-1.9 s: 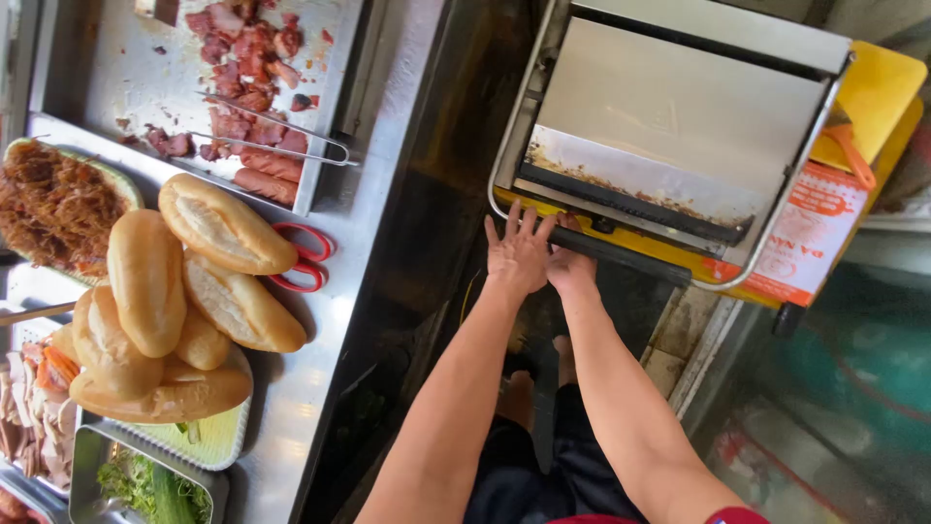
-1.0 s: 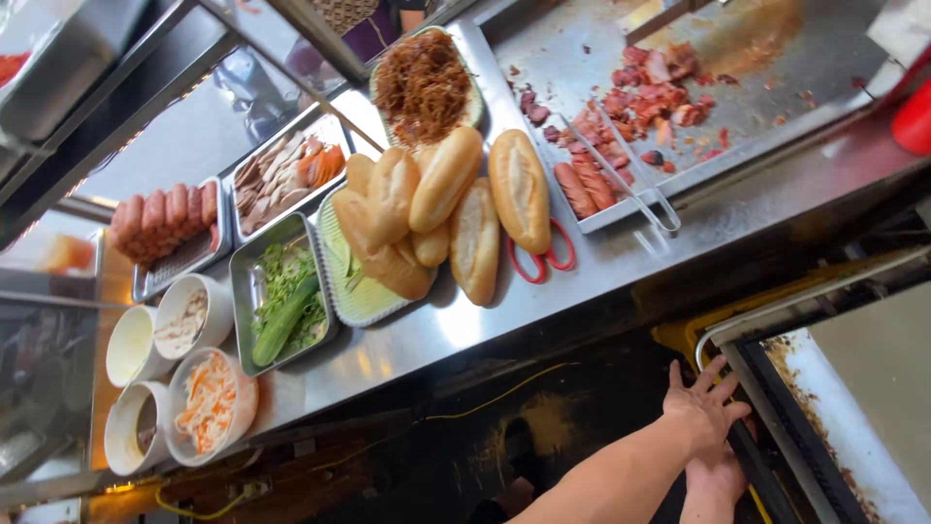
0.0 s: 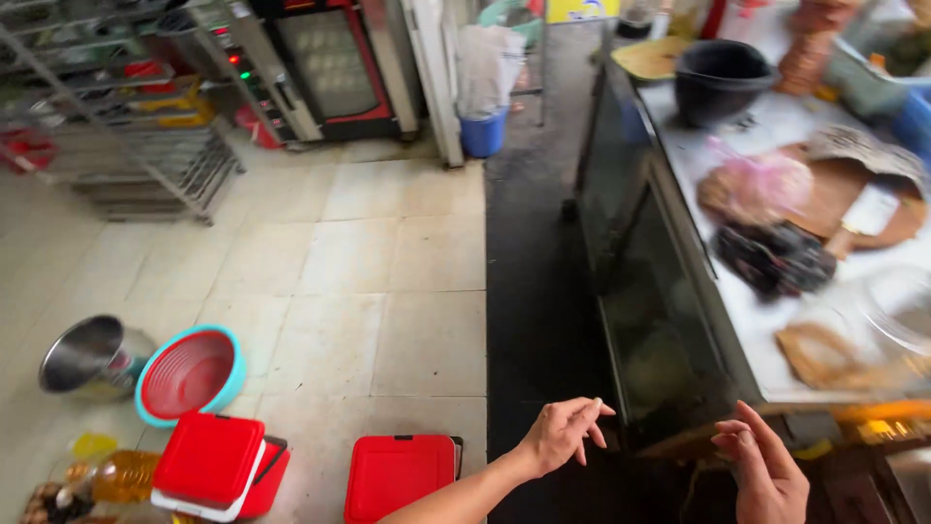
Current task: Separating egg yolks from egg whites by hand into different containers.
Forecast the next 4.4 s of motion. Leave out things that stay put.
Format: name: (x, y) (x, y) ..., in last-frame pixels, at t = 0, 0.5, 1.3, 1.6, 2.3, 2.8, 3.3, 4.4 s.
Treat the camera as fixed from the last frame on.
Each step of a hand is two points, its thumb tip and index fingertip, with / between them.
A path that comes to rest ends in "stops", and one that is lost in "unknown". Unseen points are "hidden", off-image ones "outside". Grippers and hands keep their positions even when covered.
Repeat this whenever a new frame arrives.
left hand: (598, 403)/(612, 414) (444, 147)/(448, 170) (153, 25)/(161, 28) (59, 33)/(69, 40) outside outside outside outside
right hand: (744, 435)/(745, 407) (596, 74)/(581, 74) outside outside outside outside outside outside

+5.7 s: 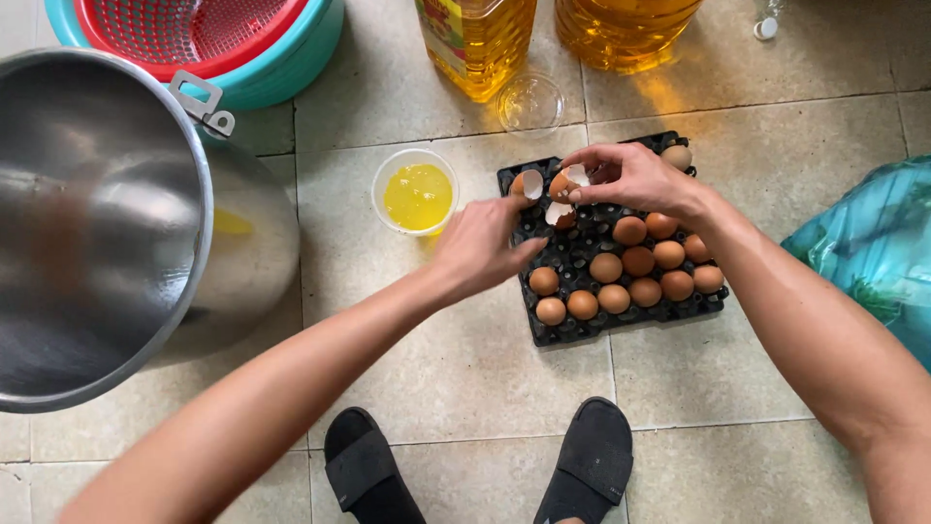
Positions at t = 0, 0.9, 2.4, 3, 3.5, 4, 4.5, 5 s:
empty eggshell half: (569, 182) (560, 163) (521, 165) (511, 159) (500, 159) (531, 174) (527, 140) (531, 164)
empty eggshell half: (527, 185) (519, 185) (480, 176) (481, 170) (483, 169) (520, 183) (520, 148) (530, 173)
nested empty eggshells: (560, 214) (560, 214) (560, 214) (560, 214) (560, 214) (541, 195) (531, 166) (536, 188)
left hand: (543, 242)/(526, 208) (540, 210)/(526, 170) (506, 182)/(507, 171) (503, 172)/(516, 163) (508, 171)/(520, 163) (480, 192)/(494, 188) (493, 213)/(506, 213) (492, 215)/(503, 216)
right hand: (576, 197)/(564, 168) (569, 192)/(551, 143) (547, 182)/(540, 151) (542, 175)/(532, 146) (535, 184)/(524, 145) (560, 218)/(537, 156) (542, 191)/(528, 124) (547, 211)/(533, 148)

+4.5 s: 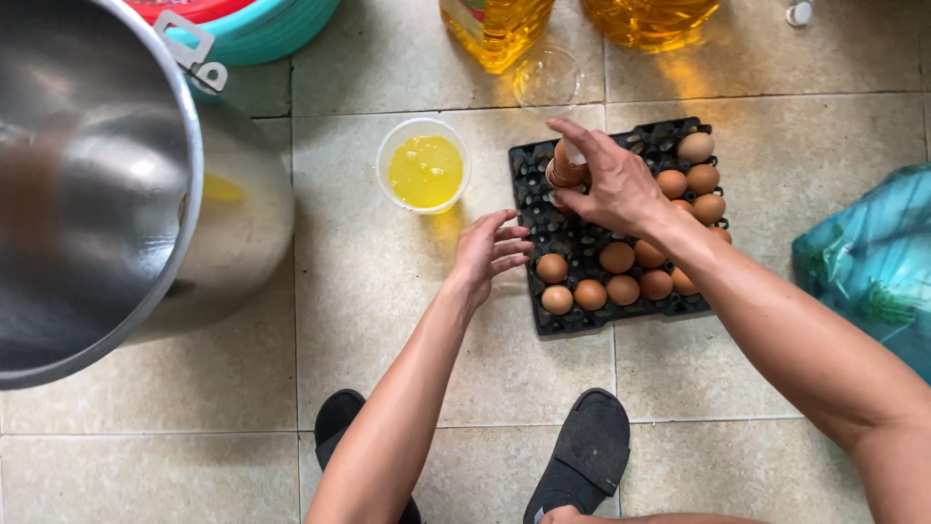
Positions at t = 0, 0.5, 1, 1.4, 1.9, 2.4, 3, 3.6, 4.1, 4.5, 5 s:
large steel mixing bowl: (109, 189) (109, 189) (109, 189) (109, 189) (109, 189) (81, 187) (200, 154) (175, 161) (102, 156) stops
brown egg: (617, 258) (617, 258) (617, 258) (617, 258) (618, 257) (521, 114) (234, 122) (151, 156) (177, 111) (346, 100) (422, 154)
empty eggshell half: (570, 154) (568, 179) (578, 148) (531, 157) stops
empty eggshell half: (564, 166) (566, 190) (571, 159) (526, 171) (526, 171) (526, 171) hidden hidden hidden hidden hidden
nested empty eggshells: (560, 176) (563, 200) (559, 170) (520, 178) (520, 178) (520, 178) (520, 178) (520, 178) (520, 178) (520, 178) hidden
left hand: (502, 213)/(514, 212) (500, 215)/(511, 215) (500, 220)/(511, 220) (497, 221)/(506, 222) (410, 154)/(412, 130) (311, 187)/(302, 165) (405, 223)/(407, 143) (353, 249)/(372, 171) (336, 166)/(311, 61) (421, 123)/(414, 60) (478, 178)/(457, 134)
right hand: (560, 196)/(553, 122) (562, 217)/(554, 147) (567, 180)/(567, 114) (543, 181)/(532, 117) (615, 255)/(622, 242) (595, 93)/(559, 85) (405, 145)/(378, 64) (360, 156)/(310, 100) (372, 108)/(362, 33) (437, 113)/(430, 60) (463, 161)/(446, 143)

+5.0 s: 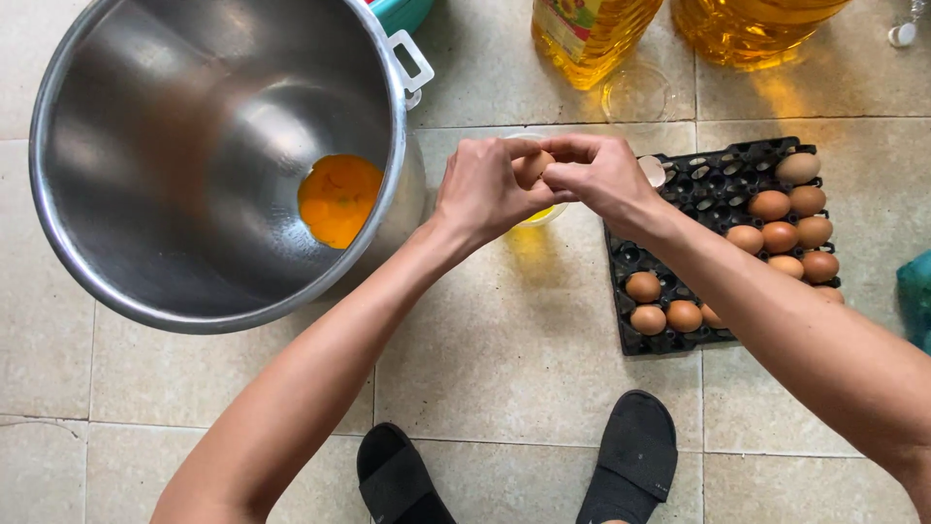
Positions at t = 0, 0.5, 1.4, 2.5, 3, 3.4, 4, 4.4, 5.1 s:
brown egg: (535, 169) (530, 147) (547, 155) (526, 154) (518, 151) (524, 151) (550, 147) (549, 147) (523, 153)
eggshell half: hidden hidden (504, 147) (557, 141) (570, 130) (555, 146) (512, 148) (506, 148) hidden
left hand: (569, 192)/(548, 146) (537, 163)/(522, 127) (510, 162)/(516, 119) (518, 162)/(523, 145) (513, 161)/(517, 143) (520, 161)/(518, 137) (527, 155)/(515, 130) (511, 160)/(506, 132) (514, 156)/(514, 144)
right hand: (548, 172)/(529, 153) (550, 158)/(537, 144) (564, 171)/(548, 130) (555, 163)/(536, 124) (564, 149)/(553, 118) (561, 167)/(556, 122) (564, 166)/(558, 123) (563, 164)/(557, 120) (552, 160)/(539, 129)

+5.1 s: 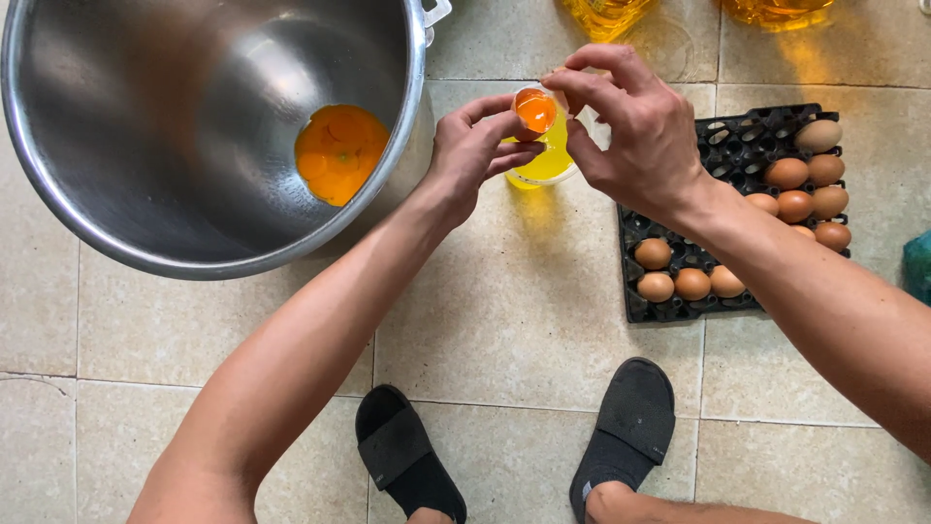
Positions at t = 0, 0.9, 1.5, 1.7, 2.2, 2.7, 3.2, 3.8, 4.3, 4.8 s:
brown egg: (534, 112) (531, 95) (534, 96) (531, 102) (570, 85) (364, 23) (386, 42) (418, 71) (715, 99) (767, 183)
brown egg: (759, 205) (759, 205) (759, 205) (759, 205) (759, 205) (759, 205) (759, 205) (759, 205) (759, 205) (783, 202)
eggshell half: hidden hidden hidden hidden hidden (611, 138) (610, 147) (511, 78) (727, 89) (768, 182)
left hand: (523, 115)/(523, 102) (517, 116)/(515, 70) (521, 113)/(513, 76) (515, 117)/(510, 81) (528, 110)/(531, 56) (344, 48)/outside (344, 95)/(338, 98) (406, 81)/(419, 4) (577, 120)/outside (510, 118)/(539, 84)
right hand: (566, 120)/(555, 84) (538, 198)/(566, 69) (549, 189)/(593, 59) (549, 194)/(569, 76) (575, 174)/(594, 59) (612, 140)/(605, 59) (641, 150)/(612, 97) (531, 100)/outside (693, 87)/outside (747, 190)/(758, 149)

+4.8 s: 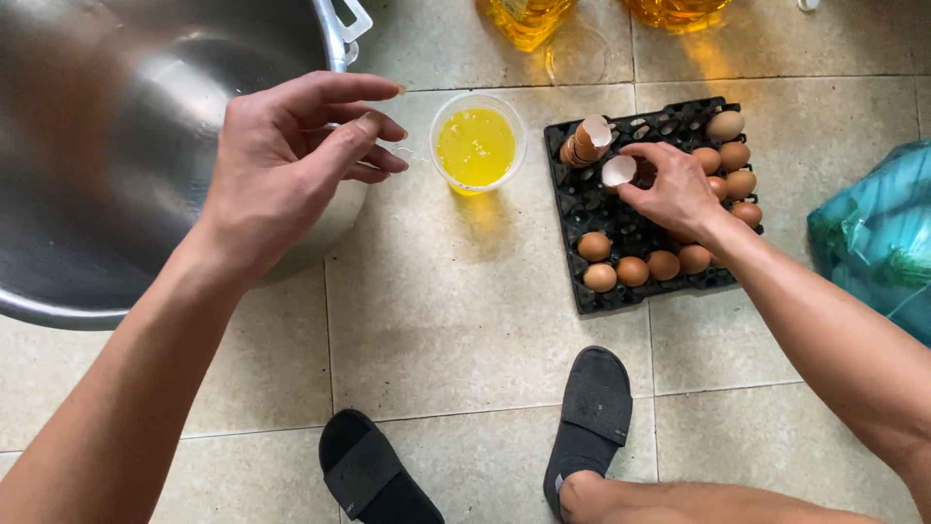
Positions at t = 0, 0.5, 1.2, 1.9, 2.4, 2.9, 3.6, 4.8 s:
brown egg: (620, 172) (602, 179) (602, 179) (602, 179) (602, 179) (602, 179) (602, 179) hidden
brown egg: (649, 191) (666, 192) (676, 160) (287, 26) (387, 80) (448, 105) (453, 116) (448, 120)
eggshell half: (620, 170) (602, 179) (602, 179) (602, 179) (602, 179) (602, 179) (602, 179) hidden
left hand: (368, 119)/(393, 88) (241, 40)/(262, 2) (292, 123)/(302, 91) (294, 105)/(301, 77) (400, 111)/(396, 34) (484, 129)/(458, 75) (476, 138)/(458, 93) (462, 126)/(449, 100)
right hand: (620, 186)/(623, 151) (649, 190)/(658, 178) (671, 160)/(681, 153) (344, 73)/outside (431, 71)/(421, 41) (472, 117)/(454, 80) (468, 122)/(446, 103) (468, 126)/(450, 118)

